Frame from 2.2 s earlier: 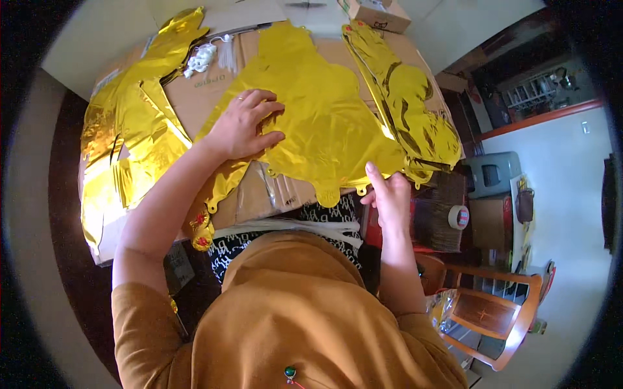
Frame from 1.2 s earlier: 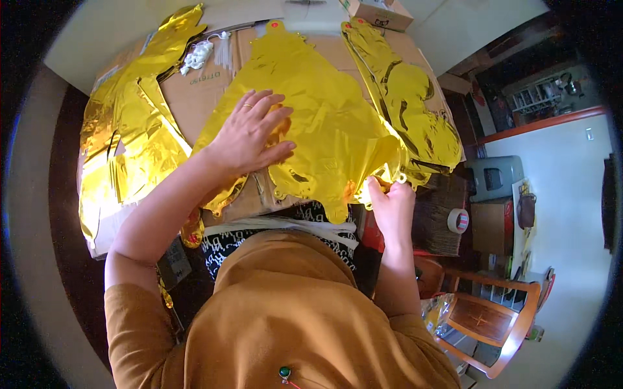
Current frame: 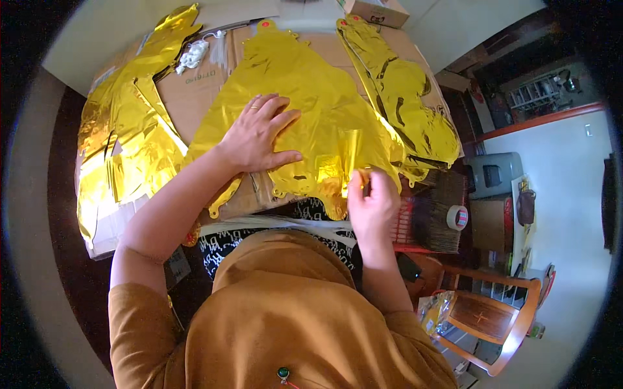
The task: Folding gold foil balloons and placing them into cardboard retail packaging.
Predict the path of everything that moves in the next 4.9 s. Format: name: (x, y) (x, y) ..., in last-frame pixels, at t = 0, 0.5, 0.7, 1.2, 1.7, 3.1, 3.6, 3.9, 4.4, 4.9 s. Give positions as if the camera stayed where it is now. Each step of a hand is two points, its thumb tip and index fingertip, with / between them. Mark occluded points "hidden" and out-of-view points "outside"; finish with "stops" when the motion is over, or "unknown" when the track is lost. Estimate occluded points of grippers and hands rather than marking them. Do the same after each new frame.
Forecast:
left hand: (297, 154)/(296, 111) (284, 147)/(298, 111) (279, 145)/(297, 111) (281, 131)/(298, 111) (321, 156)/(339, 137) (320, 159)/(334, 140) (317, 137)/(323, 113) (288, 111)/(288, 89) stops
right hand: (356, 173)/(363, 170) (333, 196)/(334, 181) (346, 164)/(345, 143) (334, 168)/(334, 141) (333, 173)/(336, 144) (349, 195)/(341, 182) (351, 80)/(364, 72) (342, 88)/(352, 82) (342, 76)/(352, 73) (334, 72)/(325, 64)

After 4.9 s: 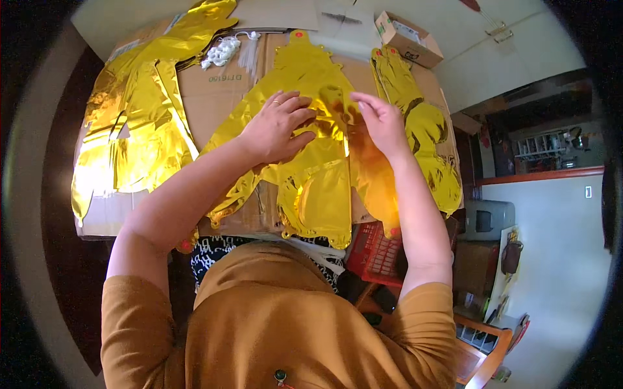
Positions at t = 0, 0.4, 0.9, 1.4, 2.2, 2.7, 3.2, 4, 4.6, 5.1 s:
gold foil balloon: (311, 138) (309, 137) (307, 137) (306, 136) (287, 148) (296, 143) (310, 148) (303, 149) stops
left hand: (308, 134)/(312, 112) (307, 134)/(312, 113) (331, 110)/(342, 99) (285, 98)/(294, 76) (239, 174)/(239, 141) (307, 176)/(304, 128) (315, 187)/(320, 136) (288, 176)/(306, 138) (282, 183)/(303, 131) (327, 124)/(339, 111)
right hand: (359, 104)/(353, 93) (342, 125)/(338, 108) (339, 129)/(338, 109) (342, 136)/(340, 113) unknown

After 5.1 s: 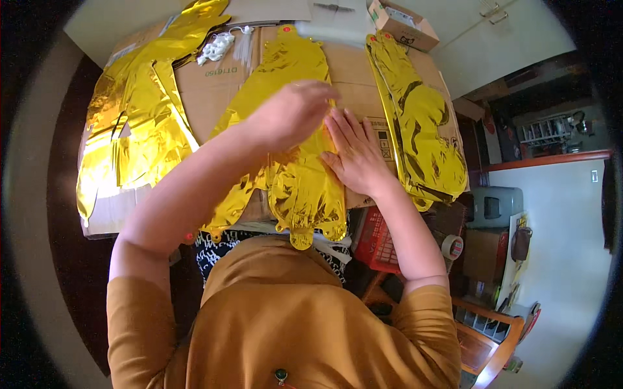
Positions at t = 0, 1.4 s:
left hand: (323, 108)/(333, 95) (287, 72)/(278, 59)
right hand: (324, 153)/(331, 117) (307, 165)/(329, 124)

